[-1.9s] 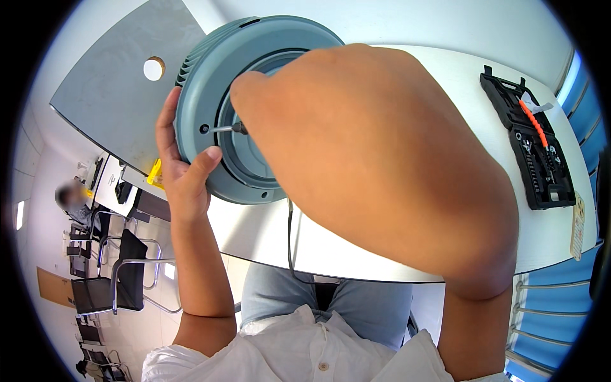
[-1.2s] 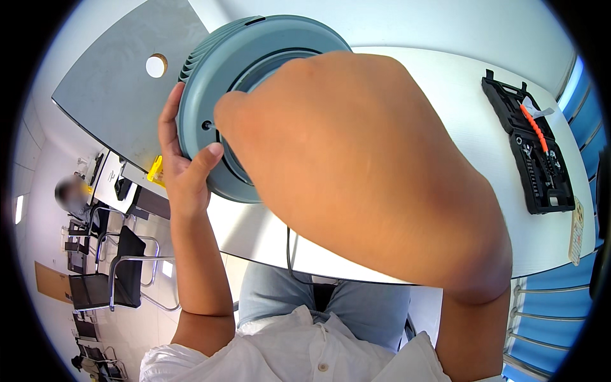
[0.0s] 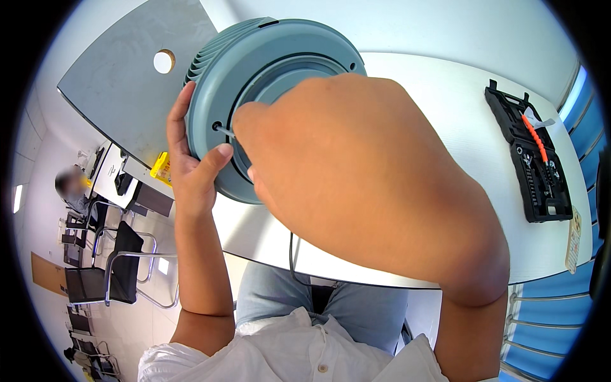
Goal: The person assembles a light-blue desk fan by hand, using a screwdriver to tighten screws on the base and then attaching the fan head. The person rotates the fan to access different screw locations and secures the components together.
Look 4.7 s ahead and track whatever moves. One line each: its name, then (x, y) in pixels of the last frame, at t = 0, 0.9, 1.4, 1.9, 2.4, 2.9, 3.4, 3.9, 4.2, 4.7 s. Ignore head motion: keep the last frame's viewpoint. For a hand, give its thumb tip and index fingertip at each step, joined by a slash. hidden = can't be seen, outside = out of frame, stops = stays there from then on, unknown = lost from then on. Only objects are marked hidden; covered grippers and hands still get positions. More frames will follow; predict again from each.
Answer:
black-handled screwdriver: (233, 135) (251, 140) (248, 138) (249, 140) (251, 137) (239, 136) (226, 136) (229, 136) (226, 137) (238, 140)
right hand: (284, 167)/(289, 152) (288, 162)/(296, 143) (277, 164)/(286, 143) (291, 158)/(298, 143) (287, 156)/(287, 136) (277, 165)/(282, 149) (285, 173)/(290, 163) (289, 172)/(297, 164) (289, 174)/(295, 167) (289, 167)/(294, 153)

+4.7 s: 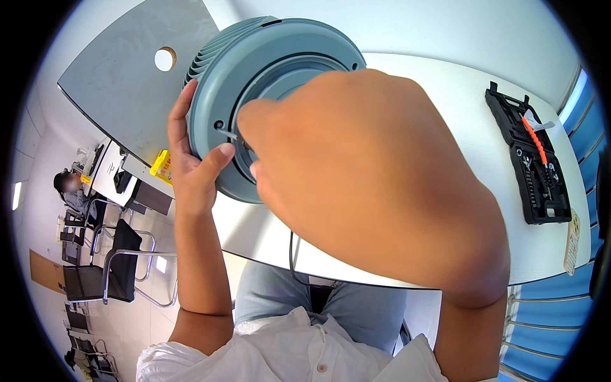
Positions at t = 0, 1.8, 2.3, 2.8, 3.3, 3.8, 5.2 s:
light-blue desk fan: (267, 95) (266, 95) (265, 95) (264, 97) (266, 95) (244, 96) (215, 101)
black-handled screwdriver: (242, 139) hidden hidden (229, 137) (222, 127) (259, 158) (295, 144)
left hand: (231, 139)/(195, 86) (231, 140)/(192, 88) (230, 138)/(191, 88) (231, 141)/(193, 90) (232, 144)/(200, 90) (239, 145)/(211, 81) (251, 145)/(228, 78)

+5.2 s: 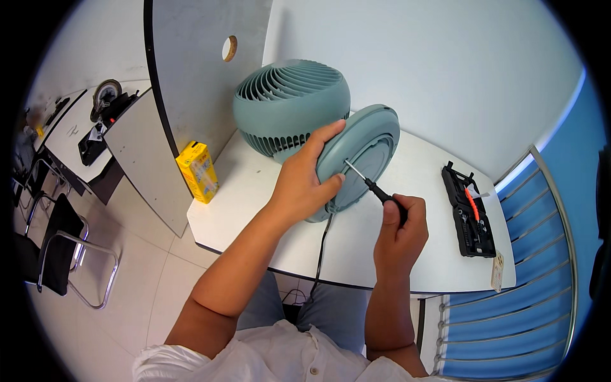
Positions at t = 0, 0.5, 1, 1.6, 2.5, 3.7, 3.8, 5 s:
light-blue desk fan: (318, 134) (318, 135) (314, 136) (313, 137) (322, 135) (325, 136) (325, 136) (334, 160)
black-handled screwdriver: (376, 190) (372, 197) (371, 195) (374, 191) (373, 194) (368, 191) (367, 192) (326, 220)
left hand: (340, 179)/(339, 123) (341, 178)/(342, 123) (340, 179)/(340, 124) (340, 180)/(339, 125) (332, 175)/(344, 128) (334, 169)/(338, 129) (334, 168)/(338, 128) (299, 180)/(278, 130)
right hand: (387, 203)/(394, 202) (374, 212)/(388, 204) (375, 216)/(389, 205) (381, 201)/(391, 195) (378, 214)/(392, 200) (367, 213)/(387, 194) (366, 212)/(386, 195) (310, 244)/(337, 224)

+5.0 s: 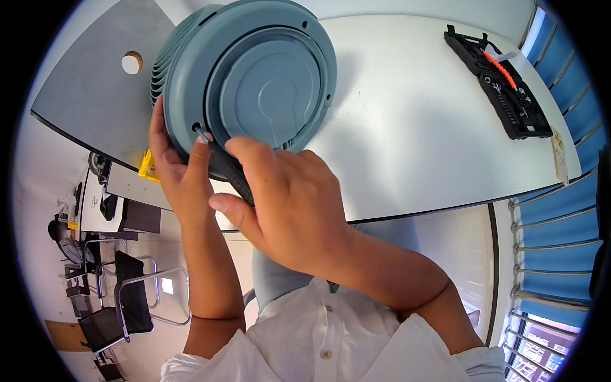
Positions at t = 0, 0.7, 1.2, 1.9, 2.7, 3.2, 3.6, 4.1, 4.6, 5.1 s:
black-handled screwdriver: (227, 163) (242, 144) (234, 141) (237, 153) (238, 141) (245, 126) (247, 123) (249, 121) (248, 125) (244, 119)
left hand: (205, 132)/(166, 101) (204, 129)/(163, 99) (206, 132)/(168, 100) (207, 132)/(167, 101) (205, 136)/(165, 105) (209, 124)/(169, 93) (207, 116)/(173, 83) (212, 114)/(176, 81) stops
right hand: (230, 201)/(238, 163) (233, 166)/(265, 142) (225, 165)/(262, 142) (231, 176)/(259, 143) (242, 159)/(272, 140) (231, 147)/(273, 130) (229, 144)/(274, 119) (236, 147)/(273, 115) (241, 144)/(271, 113) (235, 135)/(280, 121)

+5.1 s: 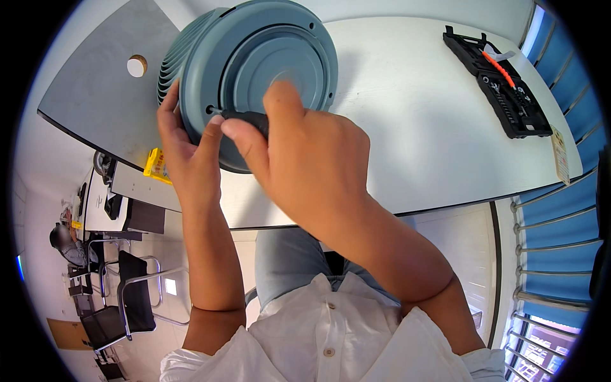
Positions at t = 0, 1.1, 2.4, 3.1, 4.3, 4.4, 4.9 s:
light-blue desk fan: (248, 79) (212, 76) (199, 86) (193, 89) (328, 30) (330, 37) (360, 35)
black-handled screwdriver: (244, 118) (267, 87) (268, 89) outside (492, 101) (490, 104) (457, 106)
left hand: (218, 114)/(180, 84) (243, 97)/(210, 58) (244, 103)/(208, 66) (257, 120)/(214, 76) (386, 174)/(410, 145) (383, 179)/(406, 152) (367, 178)/(391, 162)
right hand: (236, 133)/(278, 120) (280, 96)/(300, 95) (271, 88)/(285, 101) (217, 3)/(225, 5) (497, 101)/(478, 94) (496, 104)/(476, 96) (463, 107)/(444, 99)

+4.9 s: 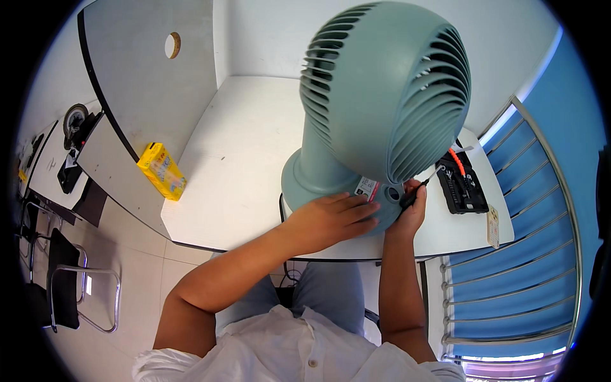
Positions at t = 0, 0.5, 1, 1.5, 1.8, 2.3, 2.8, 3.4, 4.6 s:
light-blue desk fan: (372, 119) (364, 112) (343, 98) (334, 101) (331, 101) (339, 100) (333, 100) (307, 90) (265, 91)
black-handled screwdriver: (419, 187) (399, 183) (398, 178) (421, 125) hidden hidden hidden (402, 135) (316, 165)
left hand: (351, 229)/(372, 221) (310, 218)/(339, 204) (271, 179)/(298, 170) (233, 109)/(238, 90) (235, 117)/(255, 92) (252, 114)/(266, 89) (237, 116)/(266, 98) (208, 110)/(238, 93) (192, 106)/(219, 88)
right hand: (424, 189)/(411, 180) (404, 181)/(392, 176) (402, 175)/(390, 171) (414, 127)/(403, 116) (399, 133)/(392, 120) (404, 137)/(398, 124) (407, 136)/(397, 121) (409, 136)/(388, 130) (315, 171)/(313, 168)

